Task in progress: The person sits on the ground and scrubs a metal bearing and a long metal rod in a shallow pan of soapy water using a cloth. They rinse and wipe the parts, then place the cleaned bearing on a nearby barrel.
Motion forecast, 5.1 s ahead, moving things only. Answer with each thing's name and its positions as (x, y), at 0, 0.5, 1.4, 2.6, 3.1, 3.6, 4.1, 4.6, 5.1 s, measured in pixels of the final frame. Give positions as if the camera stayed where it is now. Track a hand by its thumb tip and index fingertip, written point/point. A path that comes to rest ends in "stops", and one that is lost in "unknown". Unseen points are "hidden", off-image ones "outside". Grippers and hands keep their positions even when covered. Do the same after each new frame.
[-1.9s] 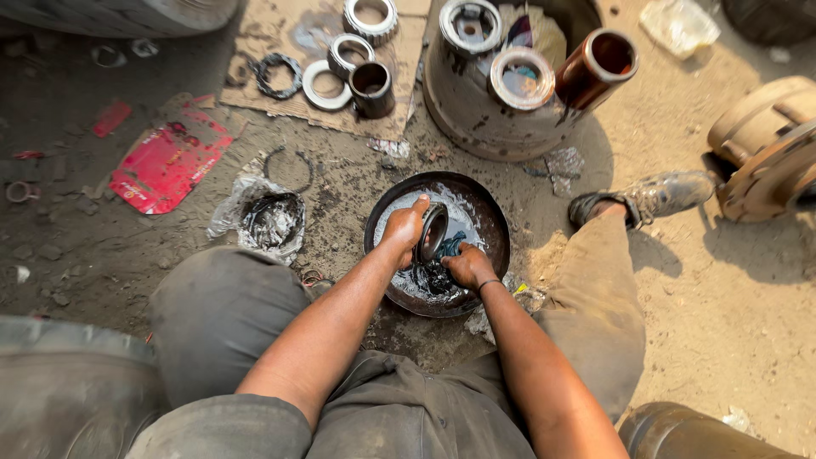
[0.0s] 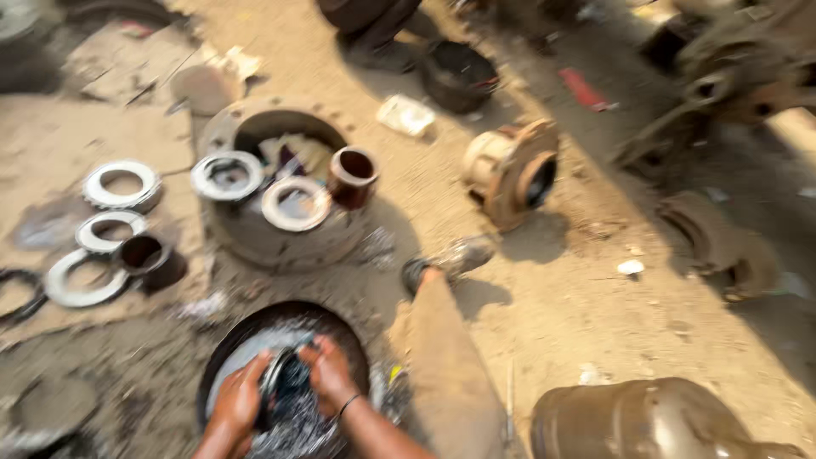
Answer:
tapered roller bearing: (277, 386) (291, 376) (313, 373) (287, 368) (290, 371) (304, 375) (304, 366) (315, 361) (311, 376)
dark teal cleaning cloth: (297, 376) (296, 359) (330, 354) (335, 387) (316, 364) (319, 352) (322, 363) (354, 342) (323, 342)
left hand: (265, 354)/(278, 357) (279, 334)/(293, 342) (303, 337)/(313, 351) (285, 349)/(294, 352) (285, 345)/(296, 346) (295, 342)/(310, 346) (283, 344)/(296, 349) (284, 332)/(304, 347) (303, 338)/(319, 354)
right hand: (314, 332)/(313, 329) (305, 359)/(301, 354) (331, 343)/(326, 332) (337, 409)/(322, 394) (329, 354)/(323, 346) (326, 337)/(330, 351) (317, 356)/(324, 358) (373, 320)/(357, 321) (324, 336)/(324, 330)

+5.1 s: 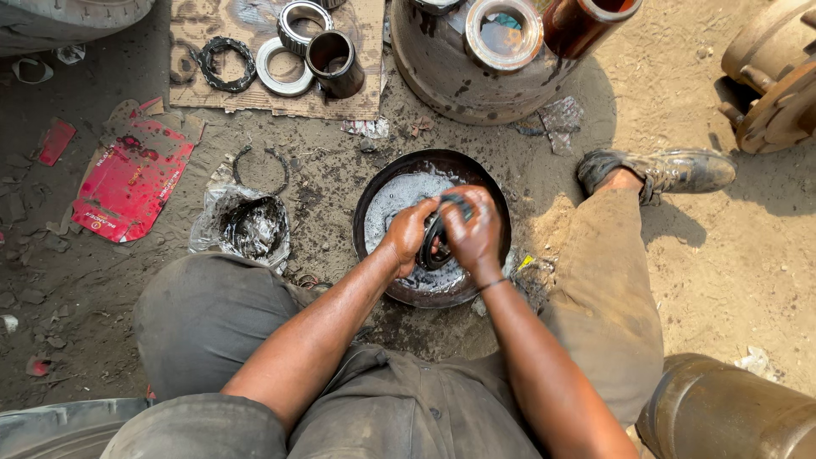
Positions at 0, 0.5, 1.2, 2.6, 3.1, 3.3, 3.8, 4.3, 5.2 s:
tapered roller bearing: (436, 238) (439, 227) (413, 215) (436, 247) (422, 233) (417, 227) (424, 229) (429, 227) (430, 263)
dark teal cleaning cloth: (454, 209) (472, 242) (417, 261) hidden (429, 264) (437, 261) (485, 250) (473, 244) (473, 244)
left hand: (436, 199)/(447, 219) (418, 186)/(432, 207) (408, 194)/(427, 196) (431, 213)/(445, 224) (423, 205)/(416, 217) (413, 201)/(413, 213) (412, 198)/(415, 216) (409, 190)/(419, 206) (413, 225)/(416, 247)
right hand: (456, 203)/(457, 197) (483, 213)/(463, 214) (410, 258)/(432, 219) (447, 229)/(450, 223) (443, 262)/(437, 248) (456, 266)/(450, 265) (463, 265)/(464, 264) (466, 221)/(464, 212) (459, 246)/(460, 239)

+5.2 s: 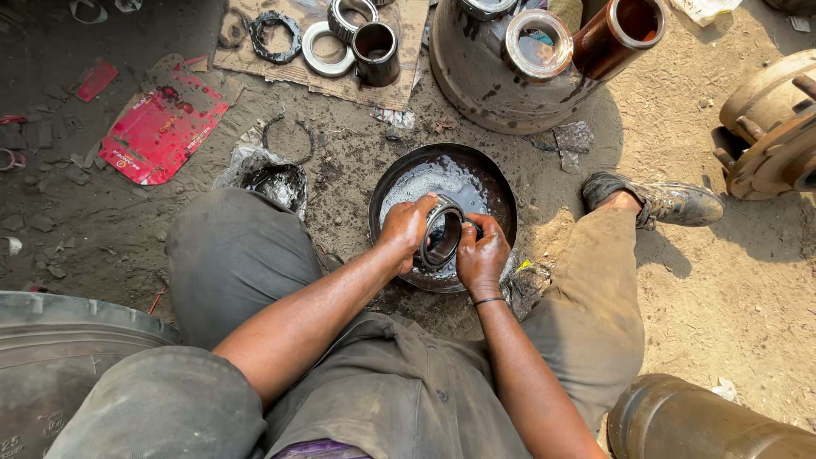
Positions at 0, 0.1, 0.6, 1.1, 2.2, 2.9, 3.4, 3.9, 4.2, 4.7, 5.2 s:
left hand: (431, 195)/(429, 217) (433, 196)/(429, 217) (434, 196)/(430, 217) (436, 197)/(434, 217) (442, 204)/(438, 221) (448, 209)/(439, 227) (446, 209)/(435, 232) (450, 210)/(439, 232) (453, 210)/(443, 232) stops
right hand: (469, 224)/(470, 218) (467, 225)/(470, 222) (475, 232)/(479, 221) (462, 224)/(468, 218) (465, 226)/(466, 227) (468, 229)/(471, 229) (463, 224)/(470, 229) (463, 232)/(469, 237) (471, 232)/(475, 233) stops

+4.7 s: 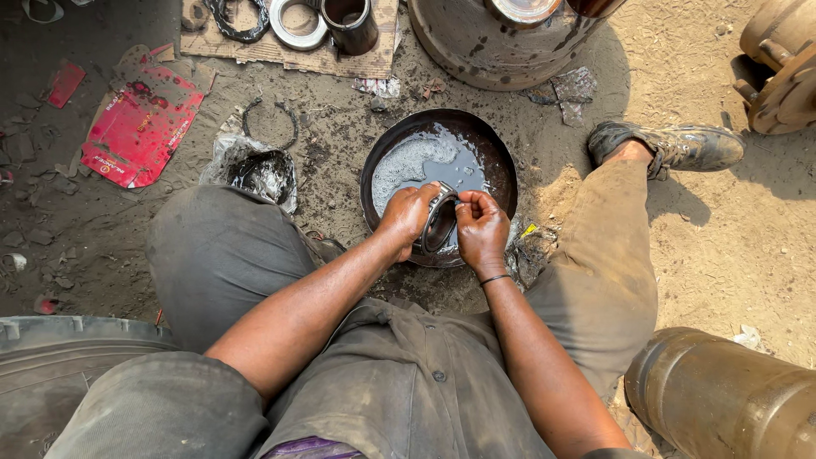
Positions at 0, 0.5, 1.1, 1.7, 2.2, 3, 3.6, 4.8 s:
left hand: (434, 184)/(437, 205) (438, 189)/(438, 210) (439, 192)/(435, 214) (438, 192)/(436, 214) (434, 189)/(436, 206) (421, 170)/(432, 189) (434, 174)/(439, 190) (433, 179)/(440, 194)

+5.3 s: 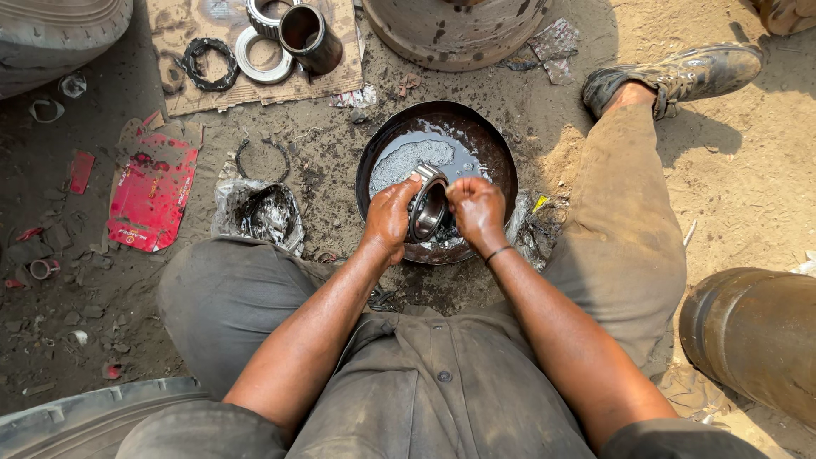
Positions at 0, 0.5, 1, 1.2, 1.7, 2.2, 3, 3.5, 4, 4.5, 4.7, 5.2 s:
tapered roller bearing: (427, 204) (426, 206) (430, 205) (425, 206) (419, 202) (408, 209) (419, 206) (423, 217) (426, 227) (419, 222) (417, 225) (419, 216)
dark teal cleaning cloth: (446, 231) (446, 231) (446, 231) (446, 231) (446, 231) (446, 231) (446, 231) (446, 231) (446, 231) (446, 231) (446, 231) (429, 215)
left hand: (409, 179)/(423, 186) (409, 182)/(423, 194) (413, 187)/(424, 199) (406, 184)/(421, 190) (401, 179)/(415, 187) (391, 174)/(411, 191) (406, 176)/(420, 195) (421, 187)/(430, 205) (427, 193)/(436, 215) (420, 187)/(424, 206) (416, 187)/(426, 207) (414, 183)/(427, 204)
right hand: (454, 195)/(449, 202) (448, 196)/(447, 203) (446, 197)/(446, 198) (445, 203)/(446, 204) (428, 230)/(430, 230) (430, 245)/(430, 240) (422, 238)/(428, 243) (427, 228)/(431, 239) (443, 208)/(442, 215) (423, 248)/(434, 257) (422, 253)/(428, 256) (427, 231)/(430, 238)

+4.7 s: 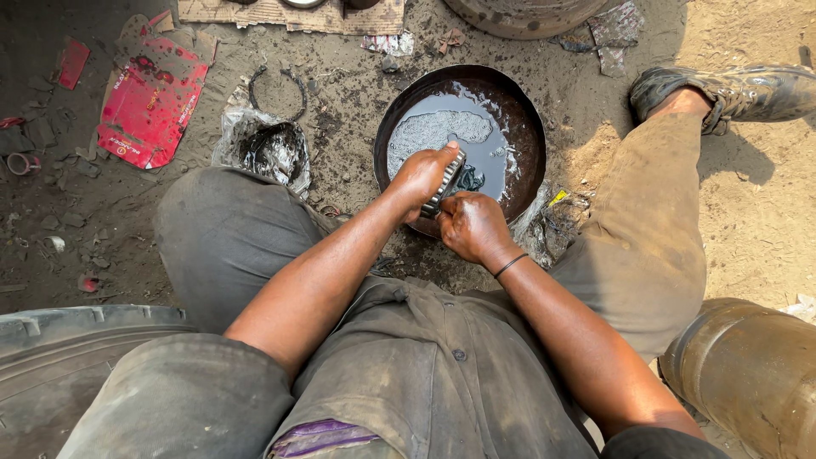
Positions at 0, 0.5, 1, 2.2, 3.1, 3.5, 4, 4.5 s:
tapered roller bearing: (444, 184) (447, 175) (430, 158) (447, 154) (468, 118) (473, 119) (484, 151) (466, 153)
dark teal cleaning cloth: (469, 180) (460, 176) (454, 173) (469, 111) (454, 185) (459, 196) stops
left hand: (454, 143)/(455, 168) (451, 139)/(457, 165) (437, 129)/(443, 141) (444, 109)/(451, 138) (447, 81)/(454, 107) (448, 70)/(452, 104) (479, 105)/(483, 127) (470, 136)/(473, 142)
right hand: (443, 214)/(448, 218) (454, 192)/(454, 200) (473, 171)/(475, 166) (456, 124)/(468, 123) (462, 190)/(466, 181) (524, 110)/(489, 118) (531, 104)/(505, 123) (508, 126)/(480, 135)

